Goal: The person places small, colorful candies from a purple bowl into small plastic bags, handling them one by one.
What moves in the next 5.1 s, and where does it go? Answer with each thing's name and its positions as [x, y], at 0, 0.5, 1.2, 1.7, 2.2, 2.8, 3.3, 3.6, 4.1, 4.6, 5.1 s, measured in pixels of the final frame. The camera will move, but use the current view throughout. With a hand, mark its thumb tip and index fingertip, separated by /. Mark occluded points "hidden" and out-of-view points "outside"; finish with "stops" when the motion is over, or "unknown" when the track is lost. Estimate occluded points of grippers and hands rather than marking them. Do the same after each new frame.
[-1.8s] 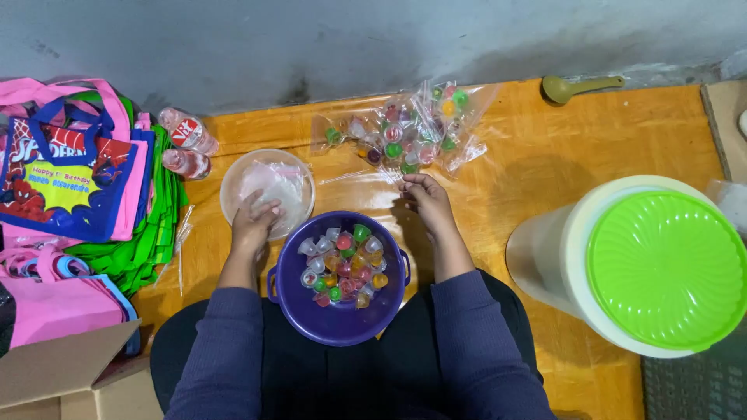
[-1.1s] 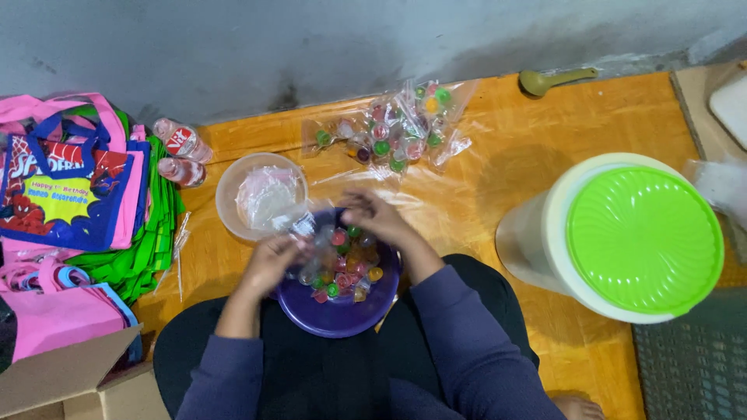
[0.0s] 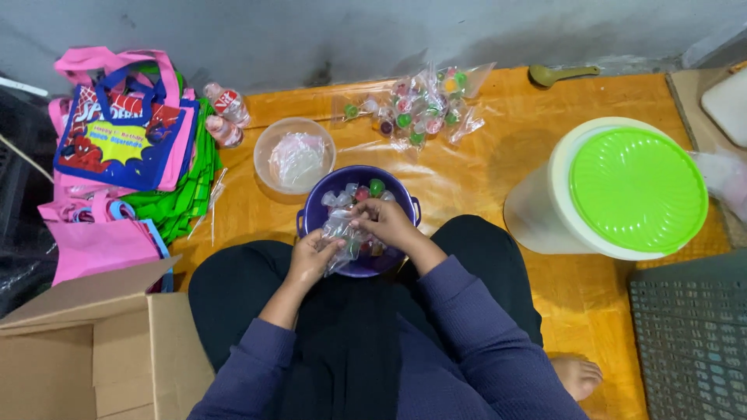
small clear plastic bag: [342, 239] [353, 233] [350, 212] [359, 224] [340, 273] [297, 230] [304, 231] [318, 232] [336, 227] [313, 222] [310, 219]
left hand: [345, 243]/[340, 240] [340, 244]/[332, 241] [321, 231]/[311, 234] [333, 244]/[329, 228] [356, 276]/[360, 239] [271, 212]/[295, 190] [304, 214]/[301, 198] [326, 232]/[304, 202] [354, 241]/[335, 208] [310, 215]/[296, 192] [307, 215]/[301, 191]
right hand: [353, 227]/[351, 216] [369, 211]/[367, 206] [379, 205]/[378, 199] [379, 224]/[374, 219] [356, 282]/[340, 267] [348, 229]/[329, 221] [352, 248]/[343, 232] [353, 199]/[348, 195] [353, 204]/[334, 209] [364, 247]/[361, 245] [354, 239]/[353, 238]

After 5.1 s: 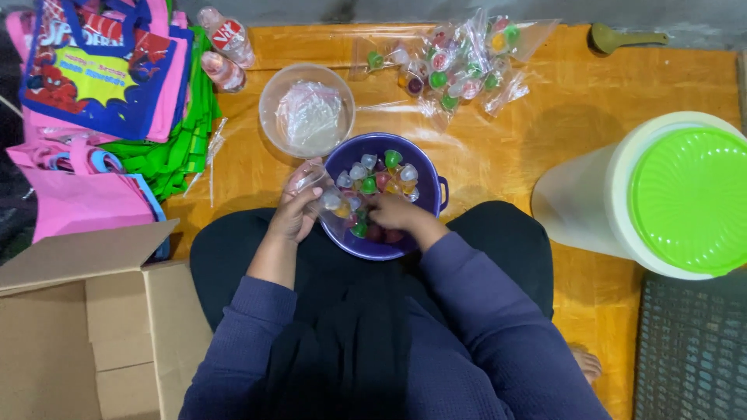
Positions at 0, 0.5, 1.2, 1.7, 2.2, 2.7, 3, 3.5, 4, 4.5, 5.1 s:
small clear plastic bag: [326, 194] [329, 195] [344, 201] [360, 201] [362, 200] [353, 205] [354, 206] [355, 197] [392, 177] [475, 46] [475, 46]
green jelly cup candy: hidden [363, 223] [369, 192] [367, 195] [367, 195] hidden hidden hidden hidden hidden hidden
left hand: [323, 190]/[316, 159] [328, 192]/[319, 164] [355, 217]/[348, 175] [352, 204]/[348, 189] [337, 194]/[337, 183] [347, 198]/[349, 194] [351, 199]/[353, 195] [333, 190]/[335, 185] [329, 189]/[327, 171] [326, 176]/[323, 163] [308, 141]/[287, 113]
right hand: [370, 214]/[368, 212] [364, 248]/[361, 239] [356, 198]/[349, 179] [375, 200]/[378, 196] [384, 192]/[383, 187] [360, 202]/[359, 196] [361, 201]/[360, 196] [376, 191]/[377, 185] [408, 149]/[401, 152] [507, 121]/[508, 112] [457, 132]/[455, 124]

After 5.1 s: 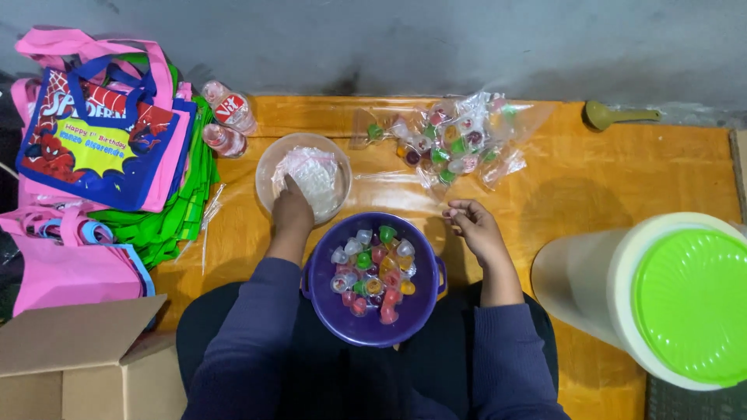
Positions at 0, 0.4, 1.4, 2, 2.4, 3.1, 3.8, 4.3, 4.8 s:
small clear plastic bag: hidden [311, 183] [360, 294] [360, 308] [336, 317] [305, 286] [330, 286] [332, 287] [333, 292]
whitish jelly cup candy: hidden hidden hidden hidden hidden hidden [383, 255] [327, 288] hidden
left hand: [305, 206]/[285, 179] [302, 191]/[300, 183] [357, 305]/[348, 314] [366, 332]/[333, 277] [357, 319]/[347, 281] [319, 285]/[300, 249] [358, 310]/[328, 255] [360, 302]/[343, 263] [347, 296]/[328, 258]
right hand: [453, 212]/[452, 202] [447, 213]/[445, 203] [377, 261]/[376, 268] [375, 294]/[379, 298] [358, 322]/[333, 301] [334, 307]/[343, 264] [372, 261]/[378, 237] [366, 271]/[366, 259] [370, 313]/[363, 289]

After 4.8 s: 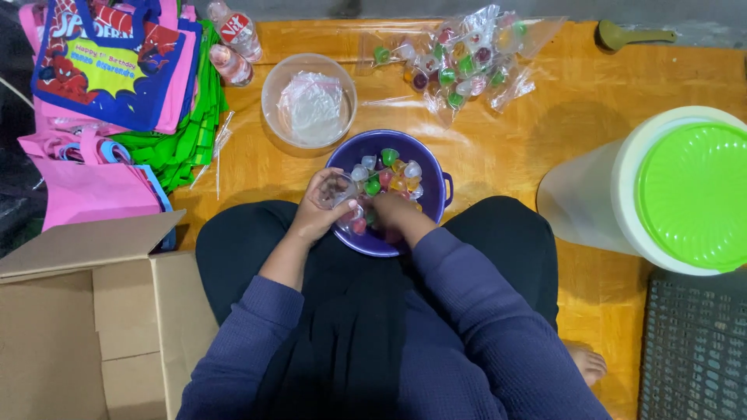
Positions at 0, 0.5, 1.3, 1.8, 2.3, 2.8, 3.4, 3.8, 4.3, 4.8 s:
small clear plastic bag: [343, 202] [351, 200] [354, 196] [360, 190] [357, 197] [358, 198] [357, 194] [346, 184] [355, 190] [359, 190]
left hand: [357, 204]/[338, 170] [371, 222]/[362, 181] [358, 196]/[355, 180] [341, 183]/[340, 177] [354, 193]/[353, 185] [355, 193]/[355, 189] [339, 185]/[342, 183] [325, 180]/[326, 178] [340, 181]/[342, 179] [338, 179]/[340, 178]
right hand: [379, 235]/[371, 214] [355, 204]/[344, 173] [364, 195]/[367, 186] [385, 180]/[385, 173] [367, 191]/[365, 187] [365, 193]/[363, 189] [381, 188]/[384, 185] [403, 167]/[403, 161] [372, 183]/[378, 184] [377, 181]/[395, 182]

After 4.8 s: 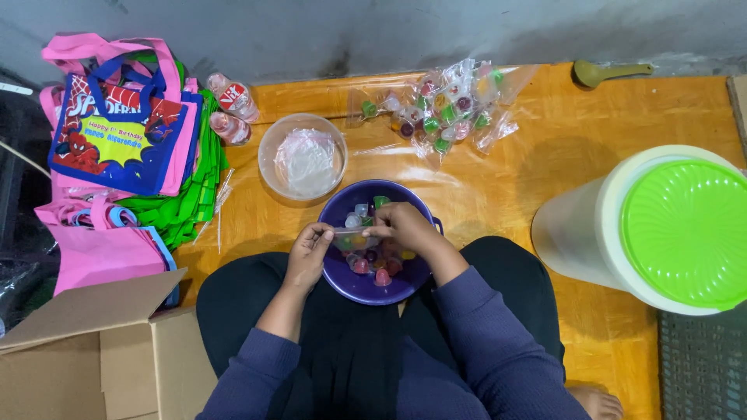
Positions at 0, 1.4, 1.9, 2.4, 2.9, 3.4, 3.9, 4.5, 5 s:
small clear plastic bag: [353, 238] [468, 85] stops
small clear plastic bag: hidden [308, 164] [347, 210] [343, 280] [354, 269] [343, 277] [313, 260] [334, 260] [336, 252]
whitish jelly cup candy: hidden hidden hidden hidden hidden hidden hidden [376, 211] [336, 252]
left hand: [329, 231]/[331, 230] [302, 179]/[297, 173] [342, 215]/[341, 196] [339, 262]/[335, 266] [334, 270]/[329, 238] [365, 286]/[350, 249] [330, 260]/[314, 222] [346, 270]/[334, 226] [347, 269]/[341, 229]
right hand: [365, 233]/[383, 233] [432, 153]/[429, 144] [370, 222]/[370, 177] [352, 251]/[350, 253] [364, 254]/[370, 266] [358, 244]/[350, 247] [350, 271]/[350, 257] [363, 221]/[364, 197] [365, 227]/[362, 219]

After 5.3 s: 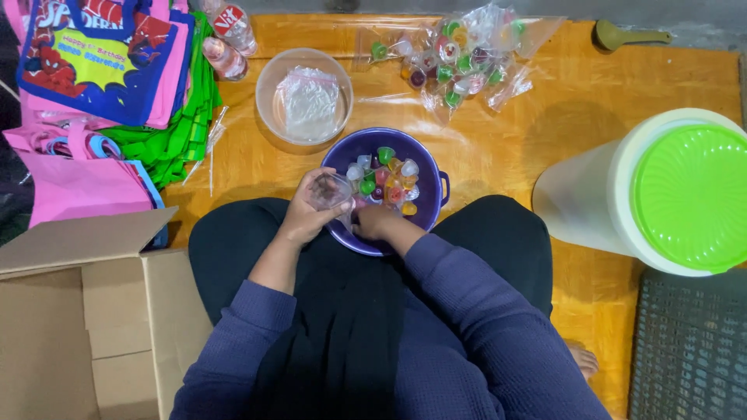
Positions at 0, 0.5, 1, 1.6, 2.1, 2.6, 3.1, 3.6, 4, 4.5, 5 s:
small clear plastic bag: [331, 196] [335, 194] [341, 198] [362, 192] [358, 191] [357, 199] [356, 202] [351, 197] [351, 190] [495, 16] [509, 18]
dark purple jelly cup candy: hidden [374, 169] [376, 181] [379, 195] hidden hidden hidden hidden hidden [477, 37] hidden
left hand: [350, 208]/[331, 169] [357, 211]/[333, 173] [355, 220]/[333, 179] [340, 196]/[338, 187] [333, 189]/[332, 183] [341, 191]/[339, 184] [350, 193]/[351, 189] [336, 187]/[336, 183] [321, 179]/[322, 176] [314, 171]/[316, 164] [302, 126]/[284, 109]
right hand: [351, 228]/[357, 222] [372, 176]/[367, 154] [346, 223]/[341, 203] [377, 183]/[376, 180] [382, 178]/[382, 172] [368, 190]/[367, 186] [357, 193]/[358, 190] [363, 189]/[366, 189] [375, 182]/[384, 187] [547, 30]/[529, 26] [423, 147]/[417, 138]

